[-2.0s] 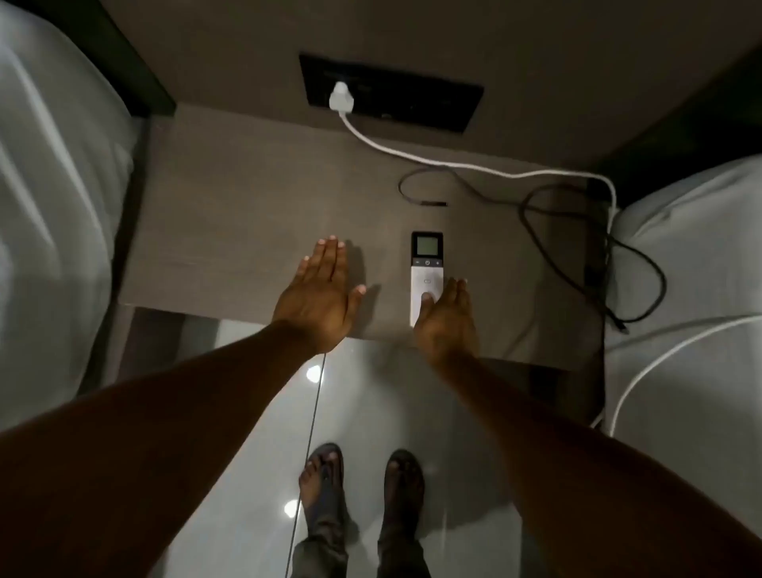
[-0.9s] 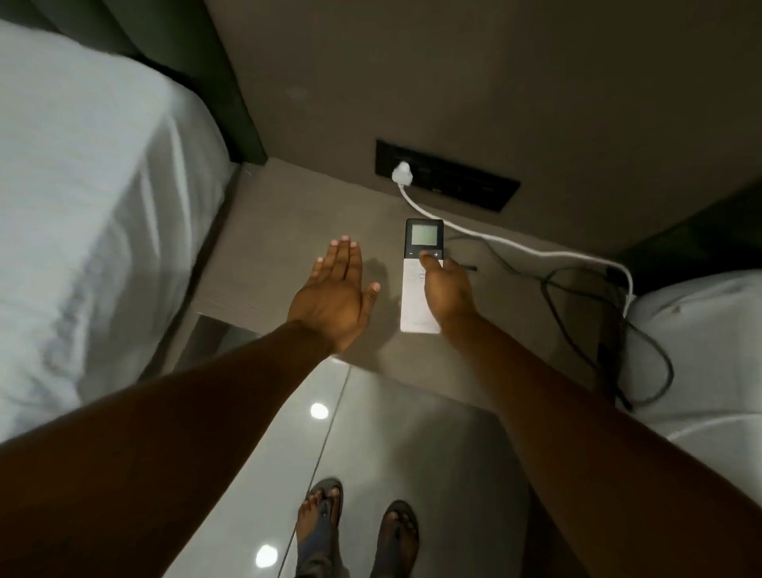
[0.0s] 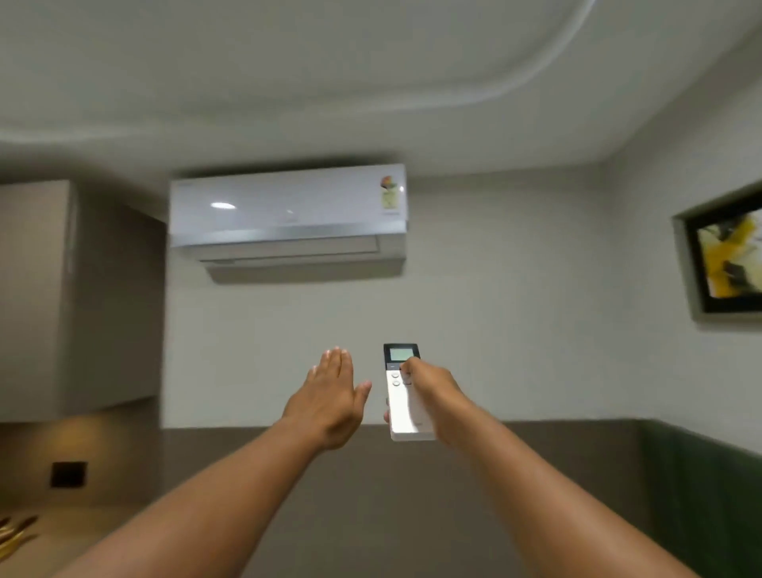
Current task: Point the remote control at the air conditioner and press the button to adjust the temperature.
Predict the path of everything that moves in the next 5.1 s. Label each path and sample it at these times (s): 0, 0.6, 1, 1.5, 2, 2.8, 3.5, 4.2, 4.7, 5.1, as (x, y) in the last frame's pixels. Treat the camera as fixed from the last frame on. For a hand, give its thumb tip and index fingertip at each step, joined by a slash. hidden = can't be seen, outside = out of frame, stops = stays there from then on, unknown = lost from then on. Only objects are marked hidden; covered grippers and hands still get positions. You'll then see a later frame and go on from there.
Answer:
white and black air conditioner remote: (407, 391) (304, 360) (303, 358) (313, 360) (320, 360) (315, 353) (315, 353) (316, 351) (307, 350) (310, 354)
left hand: (366, 376)/(345, 342) (258, 352)/(243, 319) (251, 348)/(234, 316) (265, 351)/(249, 318) (272, 350)/(255, 317) (262, 341)/(246, 310) (265, 339)/(248, 306) (261, 342)/(245, 309) (256, 344)/(240, 310) (253, 343)/(237, 311)
right hand: (407, 377)/(395, 386) (302, 342)/(295, 356) (300, 341)/(293, 355) (310, 345)/(303, 356) (317, 347)/(310, 356) (311, 343)/(305, 350) (310, 342)/(304, 348) (313, 341)/(306, 347) (304, 340)/(297, 346) (307, 344)/(300, 351)

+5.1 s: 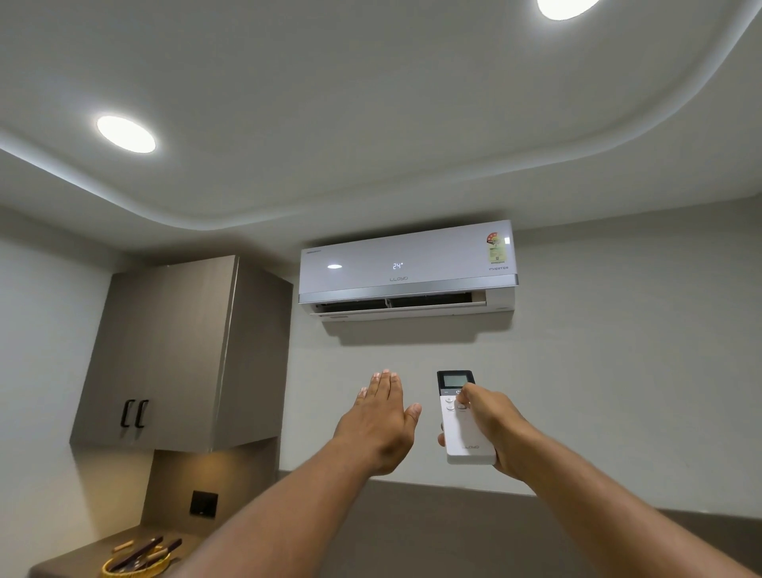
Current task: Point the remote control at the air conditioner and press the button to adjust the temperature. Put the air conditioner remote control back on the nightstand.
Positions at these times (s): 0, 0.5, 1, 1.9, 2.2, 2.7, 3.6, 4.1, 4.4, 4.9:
white and black air conditioner remote: (464, 416) (464, 411) (462, 417) (451, 418) (472, 423) (742, 460) hidden hidden hidden hidden
left hand: (415, 403)/(395, 371) (419, 401)/(400, 370) (414, 401)/(395, 370) (402, 403)/(383, 372) (416, 406)/(398, 377) (656, 434)/(618, 398) unknown
right hand: (464, 407)/(455, 412) (462, 402)/(455, 407) (462, 408)/(454, 414) (450, 409)/(442, 415) (475, 417)/(464, 421) (733, 445)/(725, 454) unknown

